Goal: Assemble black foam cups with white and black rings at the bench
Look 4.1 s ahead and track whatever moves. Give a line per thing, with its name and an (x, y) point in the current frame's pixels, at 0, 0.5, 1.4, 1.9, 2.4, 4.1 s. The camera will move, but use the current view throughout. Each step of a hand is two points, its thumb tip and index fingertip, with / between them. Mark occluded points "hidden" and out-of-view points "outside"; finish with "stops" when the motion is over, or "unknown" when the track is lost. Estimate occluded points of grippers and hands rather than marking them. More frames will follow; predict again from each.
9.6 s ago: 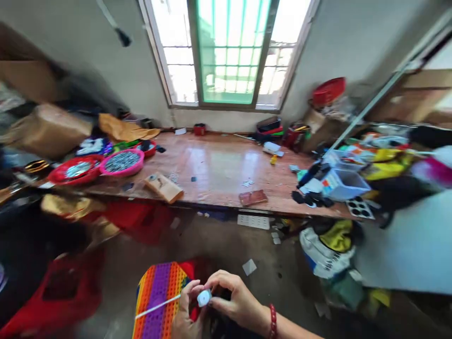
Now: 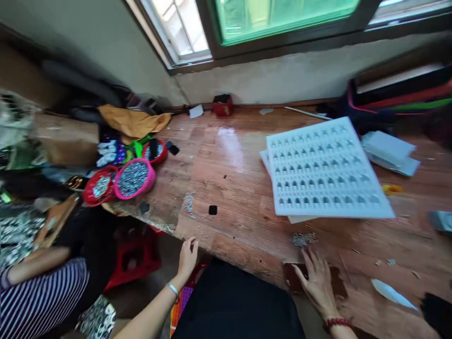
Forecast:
small bunch of metal screws: (189, 203) (189, 203) (197, 217) (203, 226) hidden hidden
brown rectangular board: (314, 281) (314, 281) (314, 281) (314, 281) (314, 281) (337, 267)
left hand: (198, 240)/(197, 239) (177, 206)/(172, 201) (181, 228)/(184, 217) (200, 223)/(195, 212) (217, 223)/(215, 214) (312, 270)/(317, 251)
right hand: (298, 265)/(301, 250) (254, 252)/(255, 234) (192, 227)/(187, 218) (219, 237)/(216, 222) (261, 283)/(259, 266) outside

